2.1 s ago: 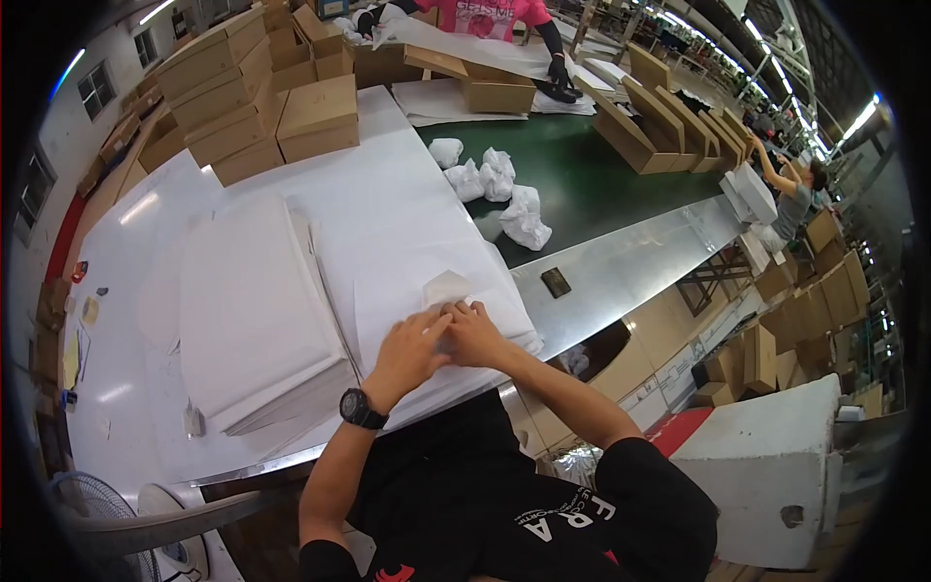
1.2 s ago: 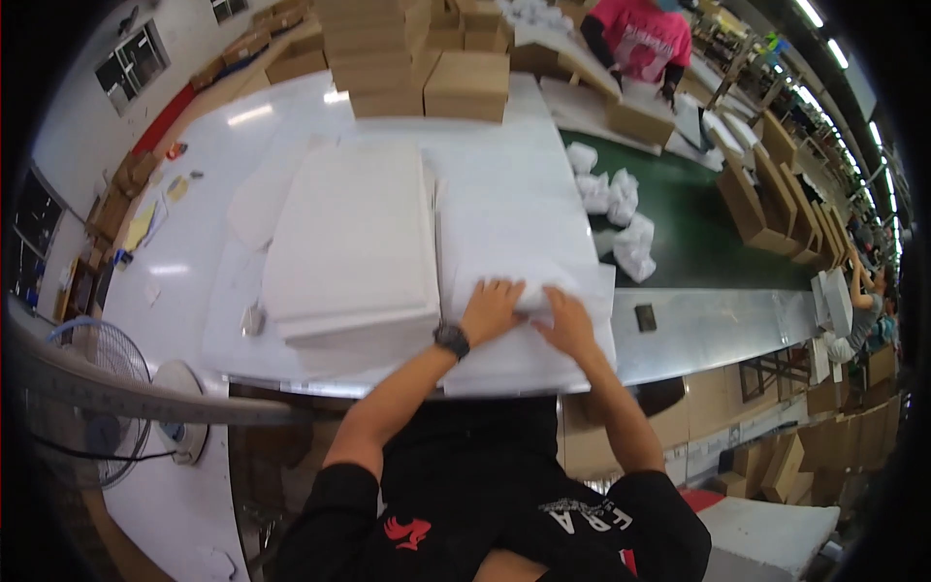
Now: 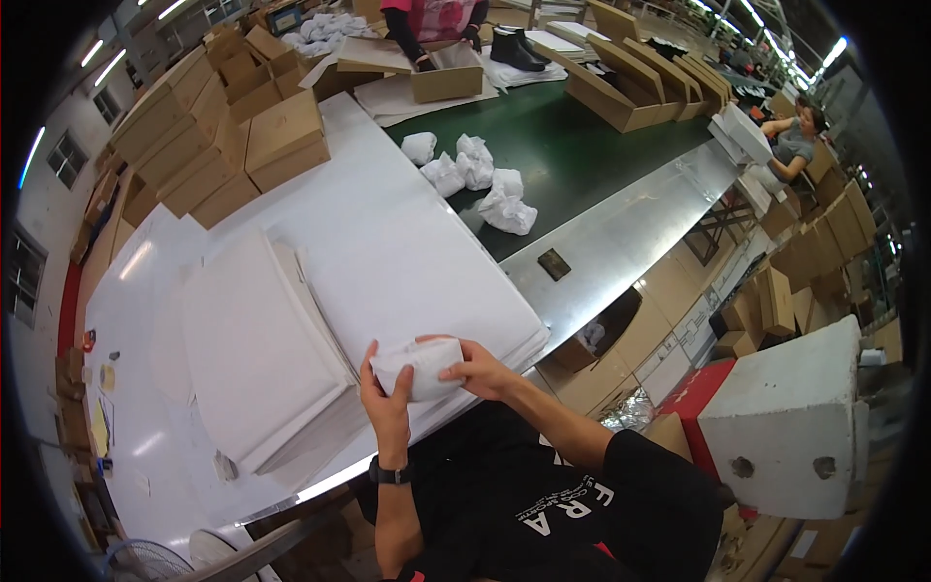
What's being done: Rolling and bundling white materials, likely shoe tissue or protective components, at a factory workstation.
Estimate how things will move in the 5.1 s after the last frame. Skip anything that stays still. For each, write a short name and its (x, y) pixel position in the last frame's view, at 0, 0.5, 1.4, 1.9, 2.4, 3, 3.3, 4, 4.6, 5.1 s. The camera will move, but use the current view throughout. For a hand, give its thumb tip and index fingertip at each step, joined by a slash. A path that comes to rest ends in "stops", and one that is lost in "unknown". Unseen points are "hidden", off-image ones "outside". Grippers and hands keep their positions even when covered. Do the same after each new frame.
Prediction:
white tissue paper bundle: (417, 370) (409, 388) (417, 330) (579, 174) stops
white tissue paper bundle: hidden hidden hidden (235, 341) (167, 298) (211, 313) (301, 344) (432, 298) (440, 274) (427, 356)
left hand: (408, 370)/(372, 343) (350, 347)/(391, 374) (360, 325)/(386, 307) (237, 346)/(225, 336) (115, 334)/(106, 331) (239, 329)/(234, 331) (233, 346)/(217, 318) (421, 333)/(421, 327) (476, 396)/(452, 357) (459, 403)/(457, 389)
right hand: (442, 366)/(422, 339) (426, 353)/(425, 334) (432, 353)/(434, 314) (433, 303)/(436, 292) (440, 300)/(440, 289) (444, 296)/(447, 287) (377, 314)/(372, 257) (446, 295)/(456, 270) (472, 272)/(490, 256) (487, 363)/(466, 350)

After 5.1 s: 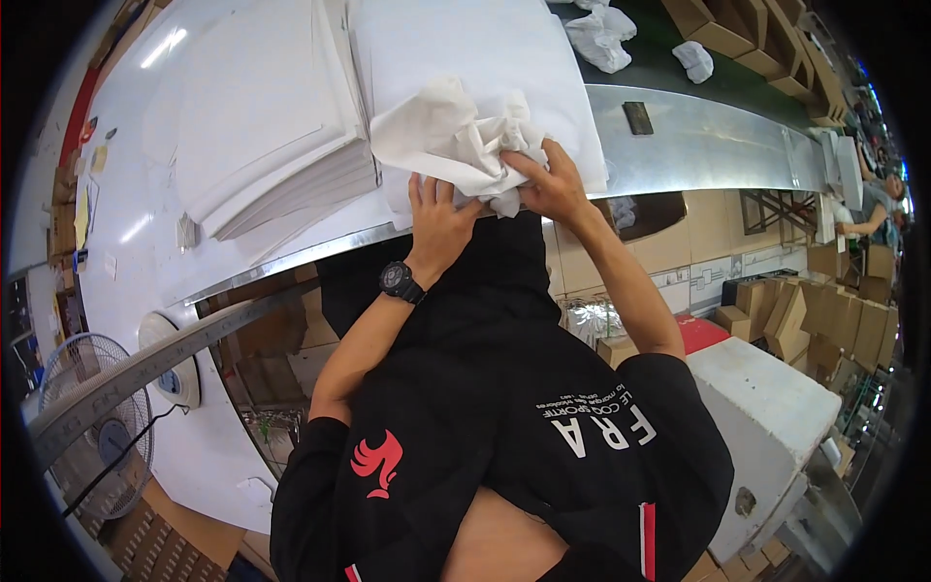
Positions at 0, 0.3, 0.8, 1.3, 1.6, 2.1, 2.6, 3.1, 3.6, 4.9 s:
white tissue paper bundle: (458, 141) (529, 85) (463, 138) (482, 112) (496, 113) (473, 138) (461, 109) (444, 103) (431, 93) (466, 154)
left hand: (474, 208)/(479, 191) (467, 210)/(479, 187) (461, 207)/(469, 198) (473, 118)/(466, 118) (479, 121)/(473, 102) (467, 159)/(462, 123) (449, 126)/(452, 92) (444, 123)/(444, 99) (438, 124)/(394, 79) (428, 79)/(467, 99)
right hand: (523, 177)/(509, 150) (566, 111)/(583, 103) (516, 191)/(500, 164) (474, 188)/(477, 148) (492, 162)/(492, 117) (483, 160)/(489, 128) (461, 125)/(472, 98) (450, 105)/(455, 99) (438, 87)/(452, 72) (494, 95)/(466, 86)

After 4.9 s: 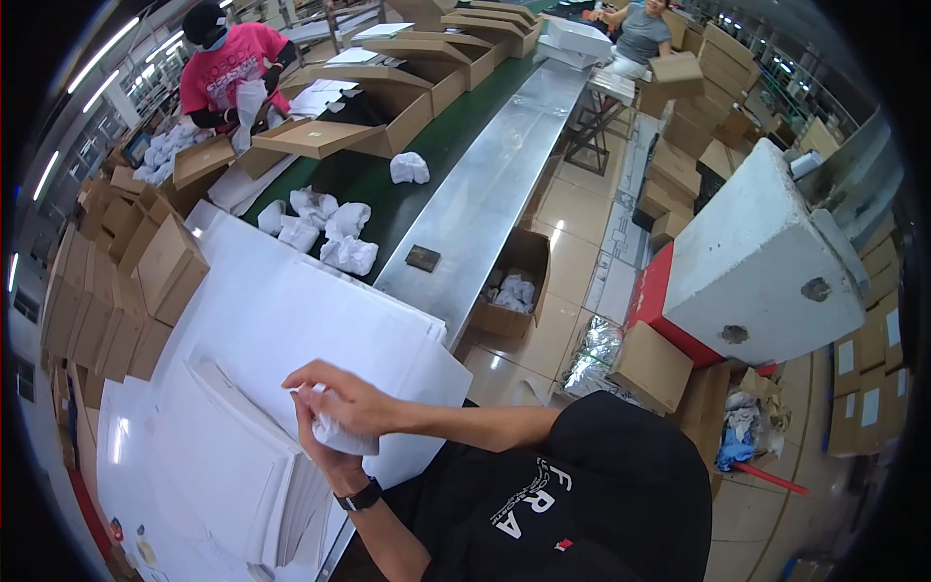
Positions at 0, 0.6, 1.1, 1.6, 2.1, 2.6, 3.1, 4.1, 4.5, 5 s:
white tissue paper bundle: (339, 422) (361, 411) (318, 202) (296, 184) stops
white tissue paper bundle: hidden hidden hidden (219, 454) (220, 459) (214, 440) (211, 444) (220, 437) (217, 441) (236, 397)
left hand: (285, 399)/(312, 389) (307, 394)/(347, 396) (295, 401)/(273, 392) (224, 452)/(214, 450) (155, 472)/(152, 468) (245, 449)/(228, 438) (238, 458)/(225, 448) (237, 481)/(237, 459) (251, 464)/(246, 443) (270, 430)/(253, 414)
right hand: (307, 389)/(296, 394) (352, 375)/(349, 346) (324, 225)/(348, 185) (344, 338)/(341, 326) (346, 344)/(344, 333) (356, 336)/(354, 326) unknown

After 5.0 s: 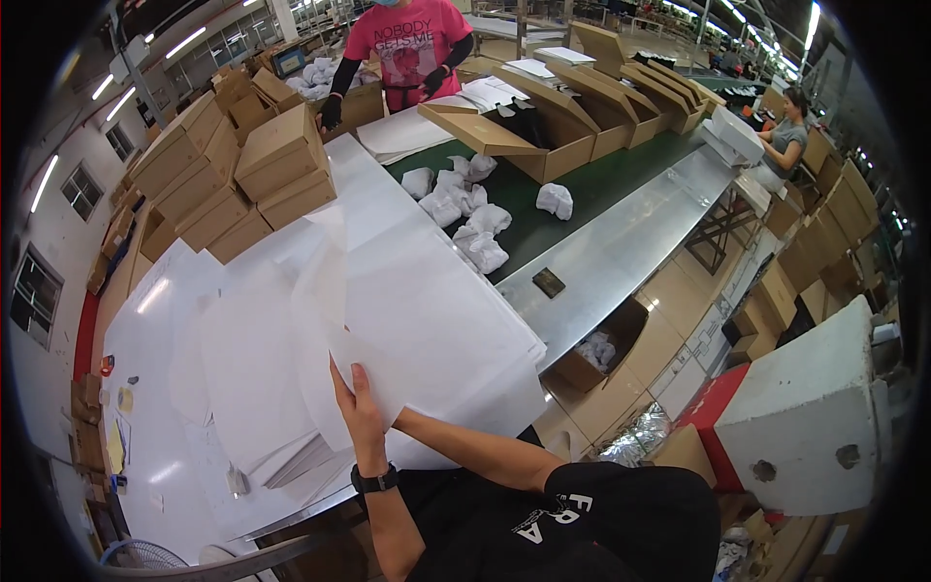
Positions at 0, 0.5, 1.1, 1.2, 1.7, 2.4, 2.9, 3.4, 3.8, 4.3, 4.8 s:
white tissue paper bundle: (332, 320) (386, 326) (467, 305) (458, 305) (375, 368) (401, 370) (450, 315) (454, 300) (458, 317) (456, 287) (452, 295)
left hand: (356, 366)/(340, 343) (283, 357)/(275, 344) (285, 357)/(292, 359) (288, 356)/(300, 369) (343, 345)/(331, 324) (388, 364)/(367, 343) (425, 369)/(421, 362) (466, 423)/(457, 387) (467, 440)/(456, 401) (459, 474)/(463, 422) (472, 415)/(453, 381)
right hand: (347, 381)/(342, 347) (402, 324)/(408, 292) (453, 304)/(460, 266) (417, 323)/(419, 279) (381, 397)/(371, 359) (413, 381)/(407, 334) (460, 323)/(477, 297) (462, 313)/(485, 293) (469, 326)/(493, 302) (460, 296)/(485, 278) (457, 313)/(483, 290)

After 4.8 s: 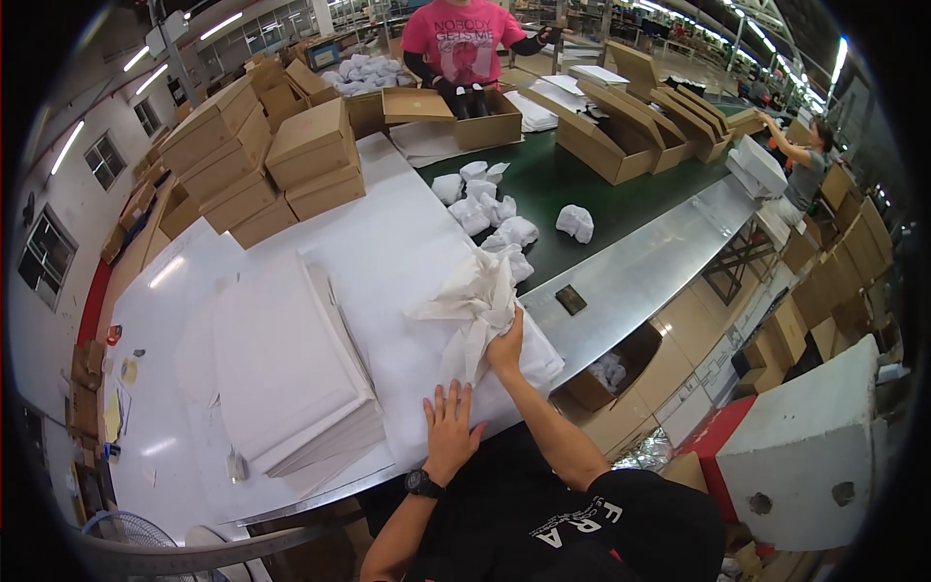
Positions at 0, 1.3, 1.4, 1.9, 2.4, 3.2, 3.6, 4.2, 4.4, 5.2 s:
white tissue paper bundle: (474, 303) (463, 309) (463, 302) (464, 307) (429, 365) (440, 364) (442, 353) (451, 372) (457, 382) (437, 337)
left hand: (484, 424)/(469, 389) (450, 383)/(440, 369) (459, 397)/(449, 378) (466, 438)/(454, 405) (461, 430)/(466, 414) (446, 365)/(443, 365) (450, 349)/(435, 346) (454, 378)/(446, 354) (459, 396)/(448, 371) (439, 351)/(424, 339)
right hand: (478, 321)/(505, 301) (475, 311)/(501, 292) (475, 304)/(501, 287) (478, 324)/(505, 298) (464, 371)/(472, 337) (485, 326)/(478, 306) (462, 384)/(457, 345) (476, 378)/(466, 351) (482, 390)/(475, 361) (450, 344)/(455, 319)

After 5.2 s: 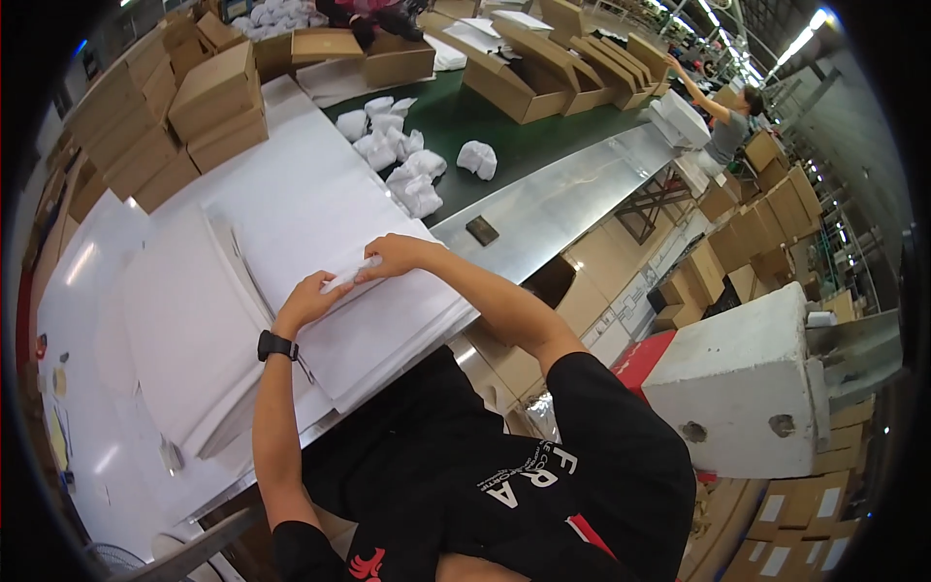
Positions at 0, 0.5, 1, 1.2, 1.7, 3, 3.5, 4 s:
white tissue paper bundle: (349, 274) (364, 269) (368, 291) (400, 309) (338, 348) (417, 145) (478, 158) (478, 158)
left hand: (352, 292)/(336, 281) (339, 285)/(323, 264) (325, 286)/(304, 276) (355, 307)/(346, 300) (286, 313)/(329, 326) (296, 294)/(272, 278) (191, 299)/(194, 309) (205, 305)/(195, 299)
right hand: (363, 284)/(366, 257) (350, 267)/(384, 237) (373, 280)/(351, 264) (375, 296)/(373, 290) (363, 293)/(346, 302) (431, 179)/(447, 164) (383, 273)/(382, 257) (380, 270)/(380, 256)

